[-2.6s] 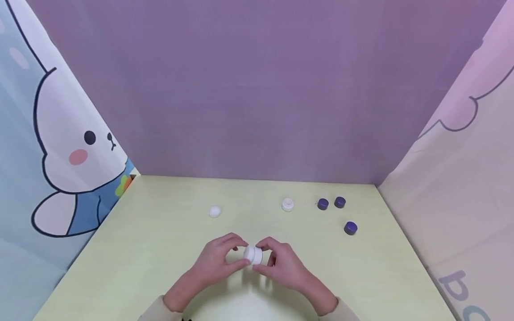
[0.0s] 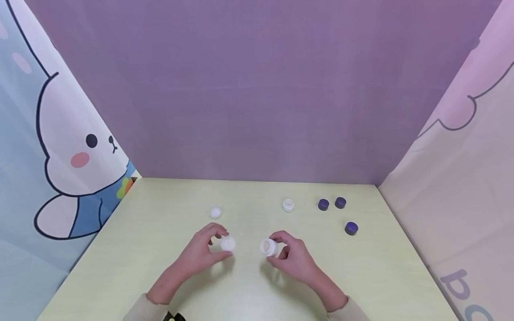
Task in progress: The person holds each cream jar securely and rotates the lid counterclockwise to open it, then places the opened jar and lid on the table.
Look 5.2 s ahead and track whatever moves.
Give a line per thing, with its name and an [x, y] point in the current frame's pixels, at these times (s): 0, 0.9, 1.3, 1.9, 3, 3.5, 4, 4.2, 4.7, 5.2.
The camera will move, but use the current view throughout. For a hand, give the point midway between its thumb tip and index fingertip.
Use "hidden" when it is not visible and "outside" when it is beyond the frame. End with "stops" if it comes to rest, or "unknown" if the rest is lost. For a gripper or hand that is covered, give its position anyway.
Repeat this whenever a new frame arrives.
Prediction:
white jar lid: [228, 243] [217, 234] [213, 230] [207, 223] [202, 215] stops
white cream jar: [269, 247] [270, 249] [270, 250] [271, 252] [271, 253] [272, 253] [272, 254] [272, 254] [275, 254] [284, 255]
left hand: [228, 246] [215, 237] [211, 233] [205, 226] [200, 218] [201, 216] [202, 217] [202, 217] [201, 217] [202, 224]
right hand: [267, 251] [268, 252] [268, 253] [268, 255] [269, 257] [269, 256] [270, 257] [269, 257] [273, 258] [281, 259]

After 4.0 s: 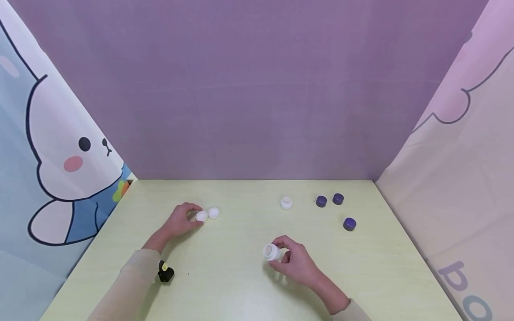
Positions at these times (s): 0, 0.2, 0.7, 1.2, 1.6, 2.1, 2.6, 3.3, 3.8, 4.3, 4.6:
white cream jar: [271, 252] [271, 253] [274, 252] [283, 254] [286, 248] [285, 241] [288, 229] [295, 215] [298, 207] stops
left hand: [200, 218] [200, 217] [199, 217] [200, 225] [213, 234] [232, 249] [237, 258] [233, 253] [229, 251] [224, 251] [224, 251]
right hand: [269, 256] [269, 256] [272, 257] [281, 257] [283, 252] [282, 244] [285, 232] [293, 216] [296, 209] stops

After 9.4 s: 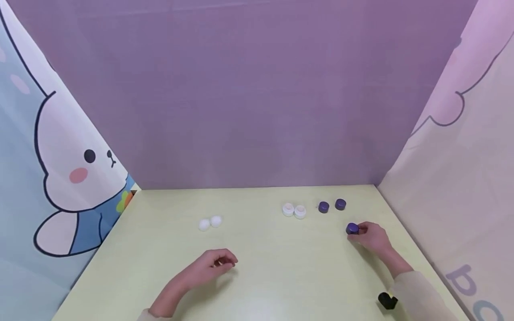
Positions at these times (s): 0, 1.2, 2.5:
purple cream jar with lid: [353, 229] [350, 226] [298, 229]
left hand: [233, 264] [234, 267] [245, 257]
right hand: [352, 234] [349, 228] [298, 233]

